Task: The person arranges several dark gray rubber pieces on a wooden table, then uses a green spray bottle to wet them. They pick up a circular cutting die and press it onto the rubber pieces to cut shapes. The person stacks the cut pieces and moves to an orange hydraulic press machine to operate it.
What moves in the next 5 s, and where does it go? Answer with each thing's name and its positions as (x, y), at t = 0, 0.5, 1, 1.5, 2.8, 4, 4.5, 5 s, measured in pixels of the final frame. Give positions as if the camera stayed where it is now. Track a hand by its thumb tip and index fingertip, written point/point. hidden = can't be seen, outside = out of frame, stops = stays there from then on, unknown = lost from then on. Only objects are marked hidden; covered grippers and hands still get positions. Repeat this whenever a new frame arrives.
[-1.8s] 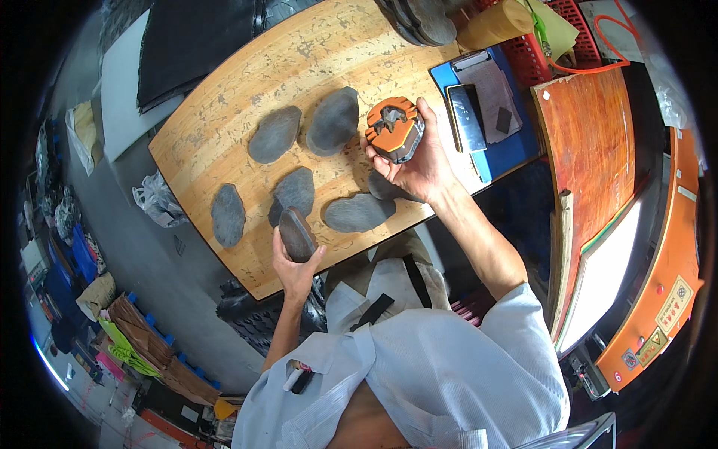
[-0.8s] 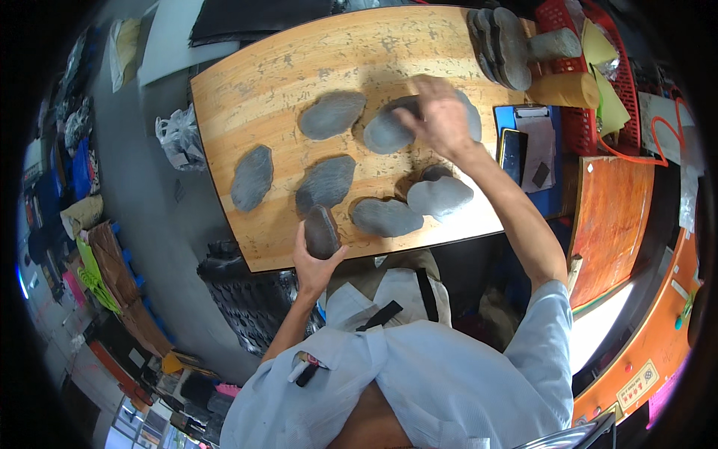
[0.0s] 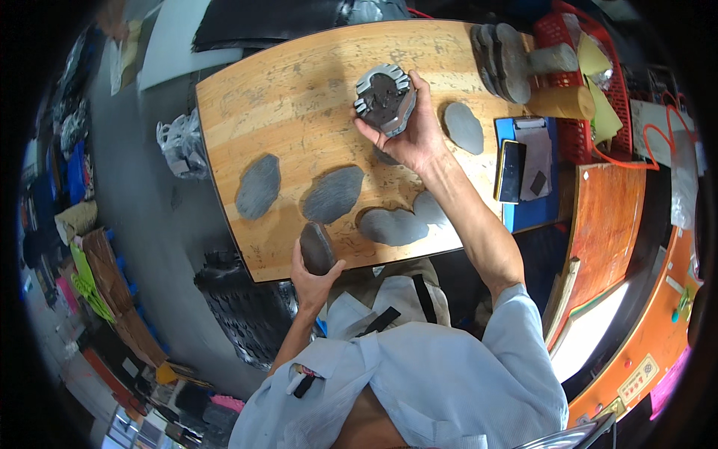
gray cutting die with orange foam: (462, 127) (462, 127) (462, 127) (462, 127) hidden (457, 53) (467, 62) (467, 62)
gray cutting die with dark foam: (385, 99) (412, 111) (366, 61) (370, 77) stops
gray sole-shaped cutting die: (387, 154) (387, 154) (387, 154) (400, 143) (428, 84) hidden hidden hidden
gray sole-shaped cutting die: (317, 248) (324, 243) (329, 248) (339, 254) (347, 253) (356, 252) (355, 239) (360, 229)
left hand: (342, 262)/(307, 235) (350, 258)/(317, 229) (356, 263)/(320, 234) (363, 270)/(328, 243) (370, 270)/(334, 240) (381, 268)/(346, 240) (384, 267)/(344, 206) (387, 255)/(355, 193)
right hand: (416, 71)/(370, 82) (439, 87)/(393, 95) (354, 82)/(383, 61) (417, 160)/(387, 120) (409, 107)/(427, 76) (442, 67)/(467, 45) (402, 213)/(395, 160) (393, 268)/(383, 202)

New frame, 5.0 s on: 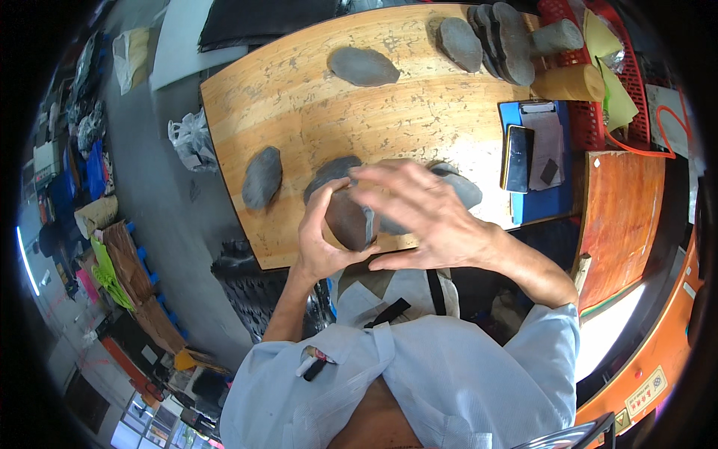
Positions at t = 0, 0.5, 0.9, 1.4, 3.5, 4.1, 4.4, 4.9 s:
gray cutting die with dark foam: (363, 66) (363, 66) (363, 66) (361, 67) (477, 44) stops
gray sole-shaped cutting die: (350, 218) (368, 219) (462, 32) (464, 40) hidden hidden hidden hidden
gray sole-shaped cutting die: (393, 224) (393, 224) (393, 224) (393, 224) (393, 224) (398, 216) (397, 218) (366, 225)
gray sole-shaped cutting die: (460, 191) (460, 191) (460, 191) (460, 191) (439, 195) (481, 162) (480, 165) (468, 174)
left hand: (378, 244)/(343, 182) (365, 249)/(357, 171) (339, 205)/(306, 171) (343, 207)/(314, 174) (341, 203)/(311, 172) (392, 233)/(394, 193) (389, 236)/(388, 193) (374, 260)/(339, 188)
right hand: (377, 257)/(357, 190) (384, 246)/(374, 202) (445, 47)/(486, 33) (375, 94)/(387, 50) (441, 218)/(436, 172) (507, 137)/(465, 133) (508, 139)/(466, 139) (483, 150)/(456, 159)

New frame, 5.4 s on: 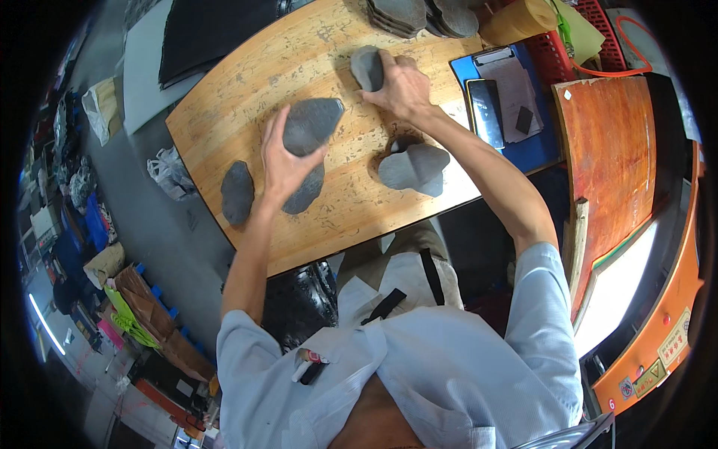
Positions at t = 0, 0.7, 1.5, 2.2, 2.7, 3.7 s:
gray sole-shaped cutting die: (312, 125) (298, 123) stops
gray sole-shaped cutting die: (371, 71) (376, 79) (376, 79) (376, 79) (370, 79) (398, 63)
gray sole-shaped cutting die: (413, 166) (405, 169) (400, 128) outside outside outside
left hand: (322, 150)/(288, 106) (323, 193)/(286, 160) (320, 197)/(282, 171) unknown
right hand: (364, 97)/(388, 56) (417, 189)/(400, 146) (422, 95)/(383, 113) (382, 21)/outside (369, 104)/(373, 62) (389, 32)/(391, 44)

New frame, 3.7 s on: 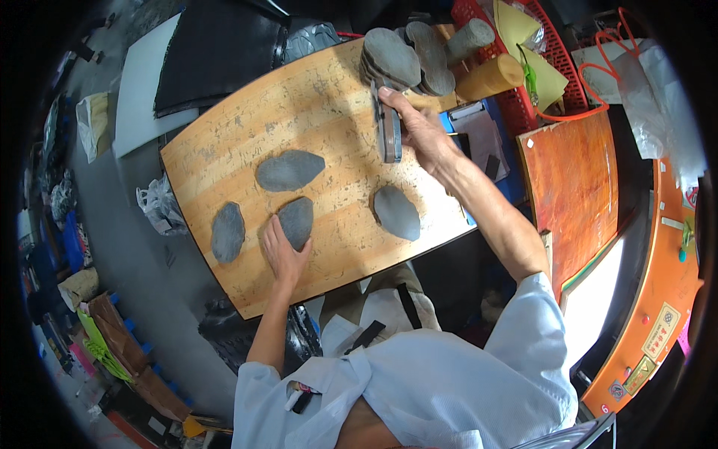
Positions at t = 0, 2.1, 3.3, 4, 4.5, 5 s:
gray sole-shaped cutting die: (289, 171) (289, 171) (285, 170) (365, 178) (388, 128) (399, 39)
gray sole-shaped cutting die: (388, 123) (395, 57) hidden hidden hidden hidden
gray sole-shaped cutting die: (396, 212) (395, 173) (403, 54) (403, 54) (403, 54) hidden
left hand: (307, 240)/(274, 215) (245, 231)/(212, 217) stops
right hand: (384, 96)/(381, 103) (394, 151)/(392, 149) (303, 189)/(281, 154) (384, 152)/(355, 162) (378, 132)/(398, 101) (373, 76)/(384, 38)

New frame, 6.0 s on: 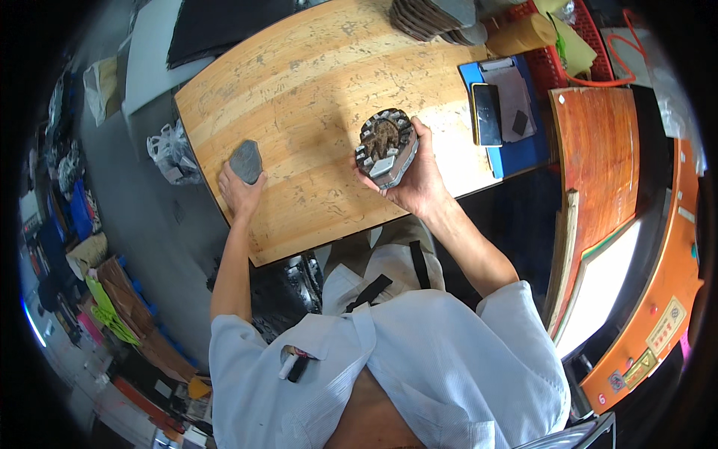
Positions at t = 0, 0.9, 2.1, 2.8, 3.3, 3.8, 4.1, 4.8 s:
gray cutting die with white foam: (246, 164) (247, 166) (412, 243) (531, 363) (579, 337) (591, 318) (588, 324) (585, 301)
gray sole-shaped cutting die: (386, 147) outside outside stops
left hand: (264, 174)/(225, 160) (264, 176)/(228, 161) (403, 279)/(417, 209) (496, 345)/(539, 332) (521, 284)/(528, 283) (546, 266)/(552, 265) (547, 264)/(551, 261) (562, 249)/(564, 247)
right hand: (418, 118)/(365, 133) outside (439, 247)/(394, 242) (529, 358)/(541, 336) (575, 324)/(573, 327) (587, 309)/(587, 317) (643, 297)/(636, 305) (584, 307)/(593, 312)

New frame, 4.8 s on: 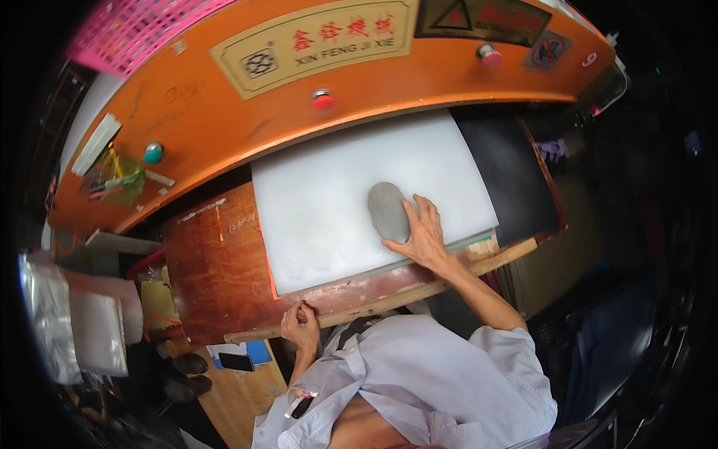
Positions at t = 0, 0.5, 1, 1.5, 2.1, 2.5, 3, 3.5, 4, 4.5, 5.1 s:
gray cutting die with white foam: (389, 213) (369, 173) (378, 169) hidden hidden hidden hidden hidden hidden hidden hidden
left hand: (304, 307)/(303, 303) (277, 281)/(274, 279) (287, 255)/(284, 253) (272, 258)/(268, 253) (467, 209)/(460, 209) (461, 210)/(454, 213) (461, 209)/(455, 211) (472, 208)/(471, 211) (486, 206)/(486, 208) (493, 206)/(494, 209) (486, 206)/(483, 213)
right hand: (385, 235)/(403, 198) (364, 201)/(380, 179) (458, 330)/(456, 338) (520, 298)/(517, 302) (606, 173)/(603, 177) (610, 162)/(604, 168) (613, 177)/(601, 178) (610, 158)/(599, 161) (615, 155)/(605, 155) (622, 153)/(613, 152) (617, 161)/(613, 161)

